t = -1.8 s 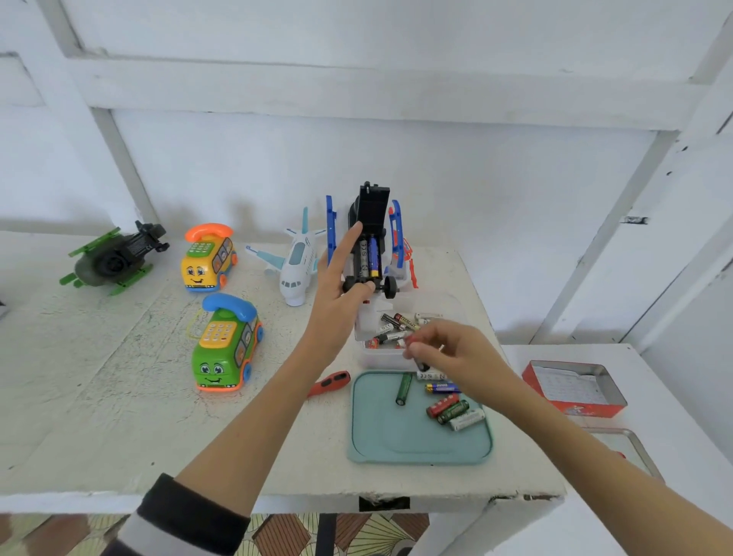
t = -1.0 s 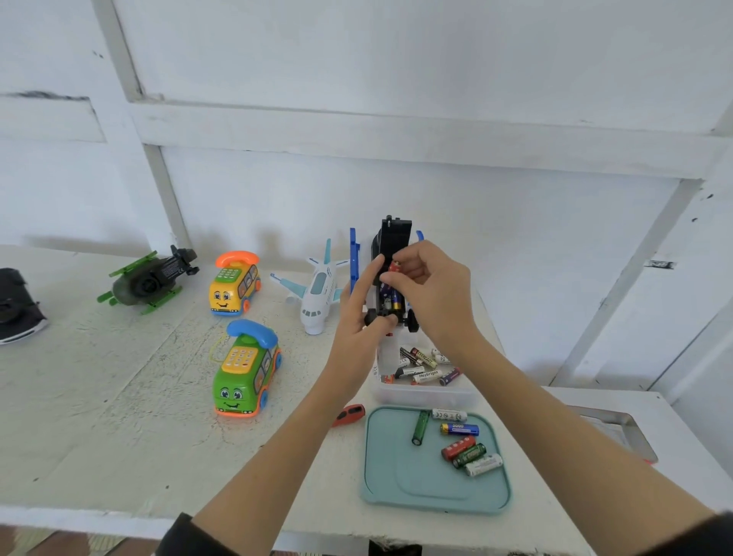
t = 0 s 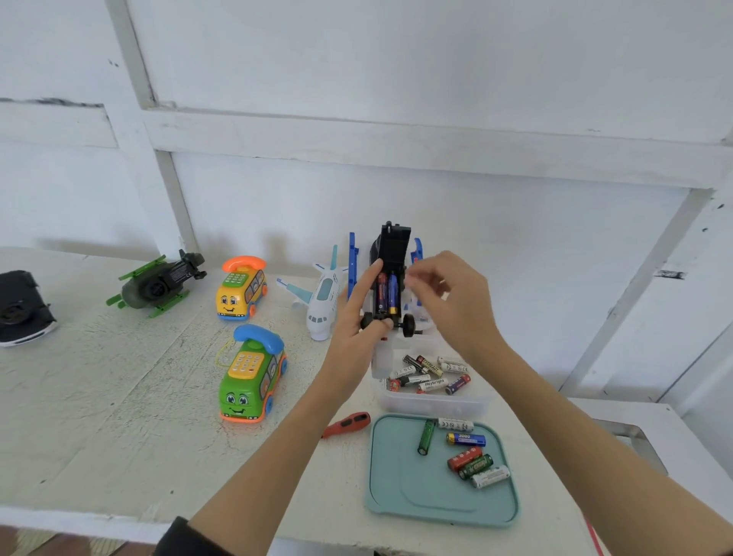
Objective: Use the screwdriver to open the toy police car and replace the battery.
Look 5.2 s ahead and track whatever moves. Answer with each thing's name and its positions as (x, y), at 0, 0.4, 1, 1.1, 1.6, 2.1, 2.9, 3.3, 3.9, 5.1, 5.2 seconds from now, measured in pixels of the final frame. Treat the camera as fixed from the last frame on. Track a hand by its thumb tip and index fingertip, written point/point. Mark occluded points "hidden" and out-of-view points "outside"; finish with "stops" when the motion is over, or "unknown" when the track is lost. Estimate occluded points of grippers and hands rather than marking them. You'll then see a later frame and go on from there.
white and blue toy helicopter: (387, 281) (365, 276) (335, 272) (332, 270) (323, 268) (320, 267) (326, 270) (297, 275) (287, 282) (308, 266) (306, 266)
red-handled screwdriver: (342, 426) (342, 426) (342, 426) (342, 426) (342, 426) (342, 426) (342, 426) (342, 426) (326, 431) (379, 290) (378, 290)
red and black battery: (381, 293) (361, 289) (336, 287) hidden hidden hidden hidden hidden hidden hidden hidden
left hand: (387, 323)/(383, 261) (367, 321)/(363, 258) (347, 310)/(322, 256) (352, 308)/(316, 257) (344, 306)/(307, 256) (341, 306)/(303, 256) (342, 314)/(311, 257) (319, 313)/(281, 266) (310, 315)/(270, 268) (326, 302)/(293, 253) (324, 304)/(291, 253)
right hand: (409, 278)/(405, 274) (389, 219)/(377, 219) (358, 269)/(349, 260) (354, 277)/(346, 269) (340, 290)/(336, 283) (320, 299)/(330, 293) (330, 298)/(335, 299) (362, 347)/(357, 348) (343, 422)/(324, 420) (383, 290)/(377, 286) (383, 291)/(376, 287)

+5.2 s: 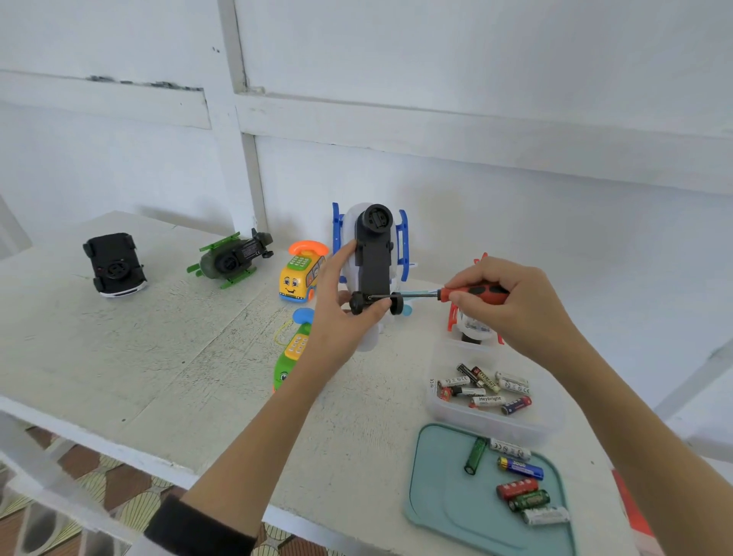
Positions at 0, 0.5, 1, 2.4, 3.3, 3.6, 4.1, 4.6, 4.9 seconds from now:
white and blue toy helicopter: (372, 259) (369, 258) (371, 259) (377, 271) (371, 279) (369, 282) (367, 287) (351, 291) (328, 283)
red-handled screwdriver: (449, 295) (443, 294) (443, 292) (431, 278) (430, 286) (424, 283) (406, 304) (427, 314) (415, 303)
left hand: (386, 300)/(359, 244) (383, 300)/(356, 243) (385, 302)/(358, 245) (393, 307)/(366, 252) (387, 321)/(358, 262) (385, 324)/(356, 265) (384, 330)/(358, 267) (369, 331)/(339, 270) (350, 326)/(317, 267)
right hand: (452, 295)/(445, 290) (445, 294)/(438, 289) (446, 292)/(438, 286) (428, 268)/(427, 248) (432, 268)/(438, 265) (438, 260)/(438, 246) (403, 280)/(412, 287) (395, 308)/(424, 311) (421, 300)/(423, 303)

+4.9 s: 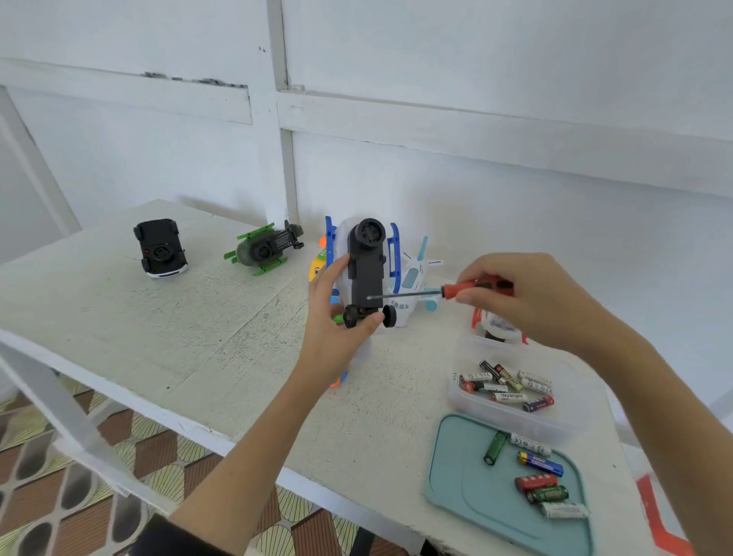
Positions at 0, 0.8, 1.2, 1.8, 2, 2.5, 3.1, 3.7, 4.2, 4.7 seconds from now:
white and blue toy helicopter: (364, 272) (327, 286) (319, 288) (314, 268) (295, 265) (225, 229) (205, 232) (204, 265) (223, 295) (225, 300)
red-handled screwdriver: (450, 291) (390, 414) (392, 415) (396, 407) stops
left hand: (382, 313)/(354, 256) (341, 331)/(311, 275) (333, 331)/(304, 277) (334, 316)/(288, 250) (317, 316)/(261, 252) (219, 265)/(184, 223) (171, 273)/(179, 227) (189, 285)/(204, 250) (200, 311)/(226, 280) (191, 311)/(219, 280)
right hand: (455, 290)/(456, 293) (392, 408)/(384, 405) (401, 401)/(383, 385) (315, 267)/(328, 209) (287, 269)/(302, 208) (269, 179)/(241, 197) (197, 206)/(208, 216) (175, 283)/(203, 241) (193, 316)/(231, 275) (203, 328)/(248, 275)

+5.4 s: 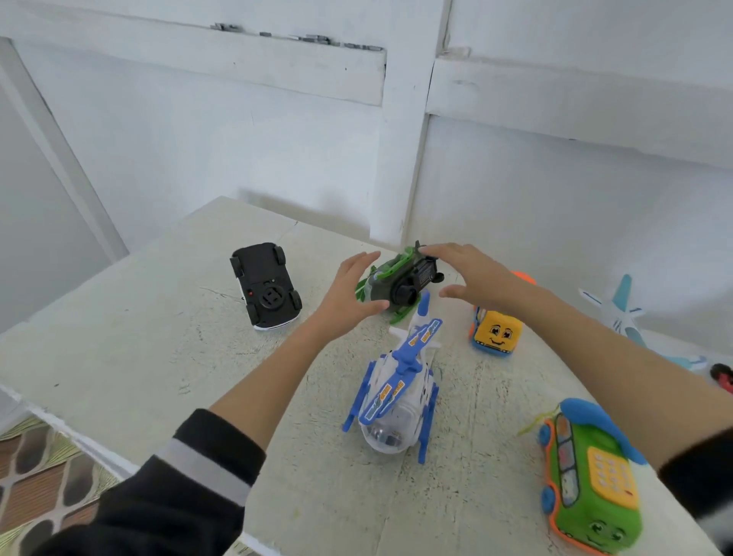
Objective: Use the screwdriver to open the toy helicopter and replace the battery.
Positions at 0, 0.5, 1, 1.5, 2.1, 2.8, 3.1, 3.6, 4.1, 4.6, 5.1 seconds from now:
green toy helicopter: (401, 281) (394, 283) (396, 230) (477, 116) outside outside outside outside outside outside outside
left hand: (388, 301)/(379, 253) (386, 298)/(377, 266) (381, 245)/(378, 209) (485, 189)/(441, 66) outside outside outside outside outside outside outside
right hand: (438, 289)/(421, 244) (417, 293)/(386, 254) (415, 247)/(402, 202) (459, 135)/(500, 82) outside outside outside outside outside outside outside

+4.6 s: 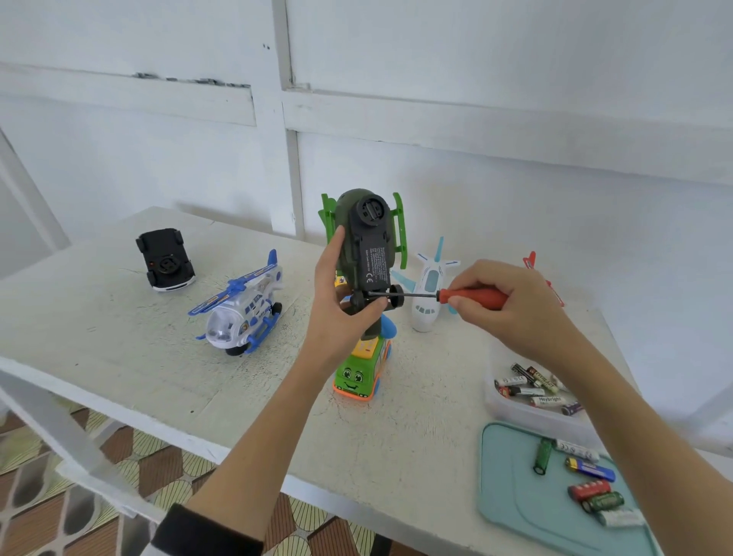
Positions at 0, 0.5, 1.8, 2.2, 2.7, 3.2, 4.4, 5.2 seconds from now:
green toy helicopter: (365, 246) (368, 247) (366, 250) (363, 245) (363, 246) (364, 245) (363, 237) (353, 223)
red-handled screwdriver: (447, 296) (449, 291) (426, 276) (427, 272) (430, 275) (434, 275) (447, 284) (440, 288)
left hand: (380, 302)/(347, 229) (386, 299)/(351, 227) (386, 297)/(350, 231) (380, 293)/(343, 228) (383, 294)/(346, 227) (383, 294)/(346, 227) (380, 290)/(345, 221) (375, 276)/(333, 213)
right hand: (452, 302)/(445, 298) (454, 295)/(447, 294) (426, 275)/(407, 255) (428, 274)/(411, 247) (416, 256)/(422, 254) (426, 260)/(429, 259) (440, 285)/(443, 289) (440, 288)/(435, 287)

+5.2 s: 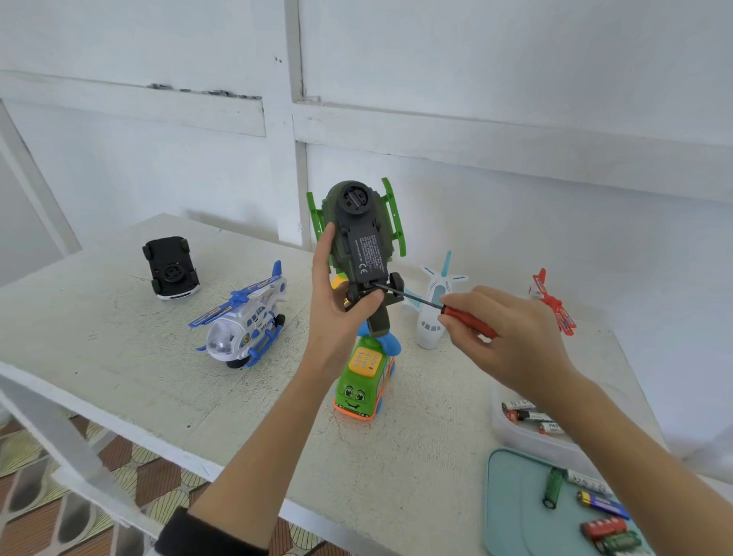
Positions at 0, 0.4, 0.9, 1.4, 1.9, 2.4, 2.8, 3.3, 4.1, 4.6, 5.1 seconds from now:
green toy helicopter: (359, 238) (351, 244) (361, 263) (358, 272) (364, 277) (455, 293) (569, 312) (587, 306) (579, 309) (589, 326) (588, 325)
red-handled screwdriver: (448, 311) (449, 308) (450, 267) (437, 275) (431, 269) (541, 357) (679, 381) (681, 384) (674, 337) (680, 346) (683, 348)
left hand: (380, 294)/(339, 228) (377, 292)/(333, 232) (373, 297)/(354, 243) (367, 308)/(349, 255) (375, 315)/(364, 255) (456, 334)/(455, 270) (555, 354)/(583, 292) (576, 352)/(612, 289) (550, 348)/(600, 306) (554, 357)/(614, 324) (552, 356)/(608, 321)
right hand: (447, 310)/(442, 307) (447, 308)/(443, 305) (450, 263)/(444, 259) (432, 271)/(429, 266) (428, 265)/(429, 264) (537, 358)/(533, 354) (680, 385)/(666, 383) (691, 385)/(679, 395) (670, 338)/(690, 347) (673, 347)/(692, 357) (681, 346)/(694, 355)

